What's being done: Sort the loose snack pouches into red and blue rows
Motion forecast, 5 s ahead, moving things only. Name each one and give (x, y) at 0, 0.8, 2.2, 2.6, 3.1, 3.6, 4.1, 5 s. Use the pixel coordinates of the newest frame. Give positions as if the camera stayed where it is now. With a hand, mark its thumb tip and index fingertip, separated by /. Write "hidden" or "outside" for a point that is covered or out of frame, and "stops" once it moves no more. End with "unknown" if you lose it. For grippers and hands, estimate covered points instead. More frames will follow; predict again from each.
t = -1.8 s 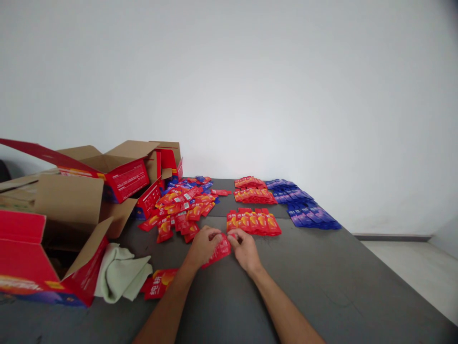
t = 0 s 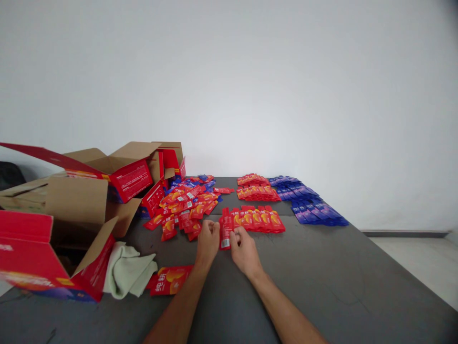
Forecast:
red snack pouch: (226, 230) (224, 228) (233, 222) (262, 216) (270, 217) stops
red snack pouch: (193, 230) (193, 230) (193, 230) (193, 230) (193, 230) (193, 230) (195, 229) (221, 230)
red snack pouch: hidden hidden hidden hidden hidden hidden (185, 223) (192, 232)
left hand: (217, 222)/(218, 225) (223, 222)/(226, 221) (234, 227)/(237, 228) (235, 228)/(237, 228) (237, 234)/(238, 232) (230, 237)/(233, 228) (216, 238)/(213, 230) (216, 241)/(217, 234)
right hand: (231, 233)/(231, 239) (233, 232)/(233, 238) (233, 239)/(235, 223) (257, 224)/(263, 215) (263, 223)/(269, 219) (250, 224)/(254, 215) (230, 239)/(225, 228) (225, 244)/(221, 236)

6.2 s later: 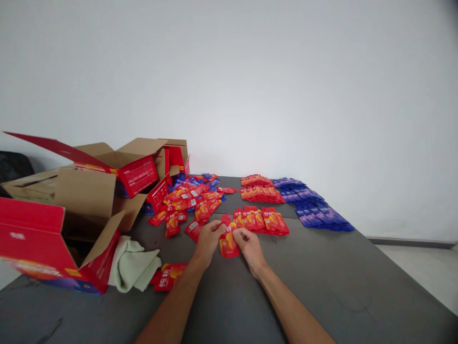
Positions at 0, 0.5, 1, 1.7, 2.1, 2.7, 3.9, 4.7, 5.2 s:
red snack pouch: (228, 239) (229, 247) (232, 236) (247, 220) (265, 218) stops
red snack pouch: (195, 231) (195, 231) (195, 231) (195, 231) (195, 231) (197, 232) (227, 239) (235, 237) (232, 231)
left hand: (227, 225)/(228, 228) (227, 223)/(224, 231) (230, 230)/(229, 230) (232, 225)/(230, 220) (234, 234)/(236, 222) (222, 238)/(225, 227) (220, 246)/(226, 230) (226, 238)/(229, 239) (232, 235)/(232, 234)
right hand: (236, 231)/(235, 240) (234, 232)/(234, 241) (237, 232)/(240, 223) (243, 230)/(249, 219) (259, 224)/(265, 217) (270, 233)/(268, 220) (231, 249)/(228, 241) (250, 226)/(247, 228) (253, 231)/(247, 225)

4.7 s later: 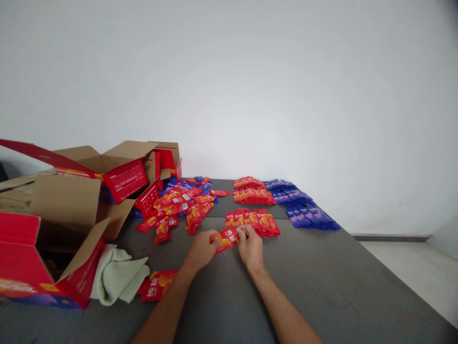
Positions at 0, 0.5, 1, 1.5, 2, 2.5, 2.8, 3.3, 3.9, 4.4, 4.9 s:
red snack pouch: (227, 240) (224, 235) (236, 221) stops
red snack pouch: (158, 286) (158, 286) (158, 286) (158, 286) (158, 286) (158, 286) (158, 286) (150, 287) (194, 263) (211, 250) (220, 232)
left hand: (218, 241)/(221, 243) (223, 238)/(224, 237) (236, 223)/(236, 216) (243, 226)/(243, 219) (243, 226)/(242, 219) (233, 234)/(233, 224) (214, 250)/(216, 238) (184, 269)/(188, 256) (206, 243)/(207, 237) (205, 229)/(208, 222) (221, 232)/(219, 227)
right hand: (241, 228)/(238, 231) (244, 234)/(239, 227) (249, 230)/(248, 220) (250, 231)/(250, 220) (248, 230)/(249, 219) (238, 237)/(236, 223) (225, 253)/(220, 238) (196, 291)/(191, 276) (208, 275)/(210, 255) (213, 257)/(212, 243) (225, 237)/(226, 233)

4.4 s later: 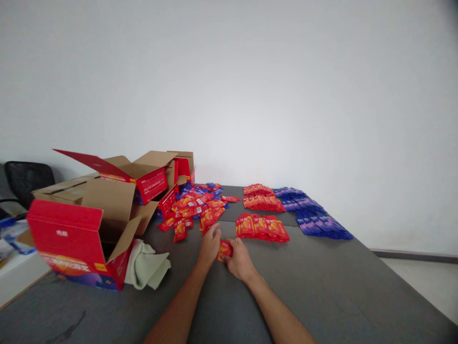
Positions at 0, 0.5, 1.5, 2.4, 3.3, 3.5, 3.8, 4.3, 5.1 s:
red snack pouch: (224, 250) (232, 233) (256, 221) (251, 224) stops
red snack pouch: (207, 220) (207, 220) (207, 220) (207, 220) (213, 224) (217, 228) (224, 235) (227, 236) (228, 239)
red snack pouch: hidden hidden hidden hidden hidden hidden (224, 252) (218, 251) (205, 248)
left hand: (218, 230)/(221, 224) (233, 233)/(231, 229) (252, 231)/(253, 223) (236, 230)/(237, 220) (211, 233)/(216, 232) (216, 236)/(216, 235) (224, 241)/(219, 233) unknown
right hand: (226, 256)/(225, 244) (236, 238)/(237, 235) (261, 231)/(257, 225) (241, 231)/(237, 222) (216, 231)/(215, 226) (218, 236)/(219, 231) (228, 245)/(227, 235) (232, 246)/(232, 232) (232, 247)/(229, 242)

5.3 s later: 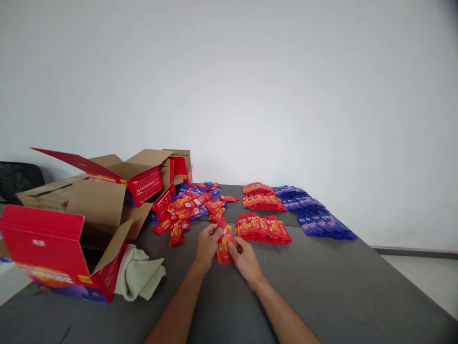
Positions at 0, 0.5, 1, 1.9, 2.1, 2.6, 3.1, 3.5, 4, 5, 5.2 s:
red snack pouch: (225, 245) (230, 257) (231, 261) (227, 232) (231, 230) (232, 227) (241, 223) (236, 225) (251, 222) (270, 225) (270, 225)
red snack pouch: (215, 254) (215, 254) (215, 254) (215, 254) (215, 254) (215, 254) (215, 254) (215, 254) (215, 254) (208, 248) (209, 247)
left hand: (224, 229)/(224, 231) (232, 236)/(228, 243) (234, 238)/(232, 246) (228, 233)/(227, 234) (233, 241)/(230, 237) (235, 237)/(235, 232) (239, 233)/(242, 226) (235, 235)/(235, 232) (236, 235)/(240, 234) (227, 255)/(236, 243) (228, 249)/(238, 240)
right hand: (230, 244)/(228, 247) (234, 238)/(234, 244) (239, 236)/(238, 242) (232, 240)/(233, 246) (235, 238)/(237, 237) (234, 245)/(237, 230) (244, 237)/(245, 228) (238, 243)/(241, 232) (250, 235)/(253, 227) (267, 228)/(271, 227) (263, 229)/(263, 222)

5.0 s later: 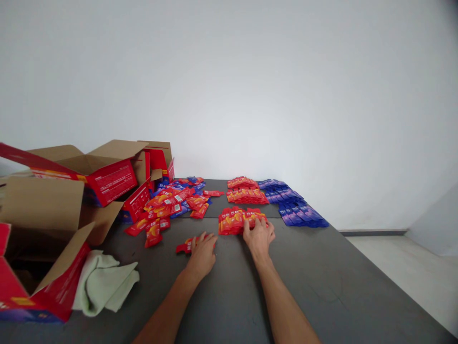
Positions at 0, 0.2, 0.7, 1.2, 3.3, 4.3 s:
red snack pouch: (189, 247) (189, 245) (211, 234) (212, 224) (222, 227) (247, 215)
left hand: (209, 252)/(219, 239) (210, 246)/(220, 236) (209, 231)/(217, 228) (211, 234)/(213, 220) (218, 230)/(219, 231) (245, 225)/(246, 216)
right hand: (249, 221)/(253, 220) (245, 223)/(245, 216) (224, 227)/(216, 236) (222, 229)/(220, 226) (229, 229)/(232, 222) (250, 225)/(248, 219)

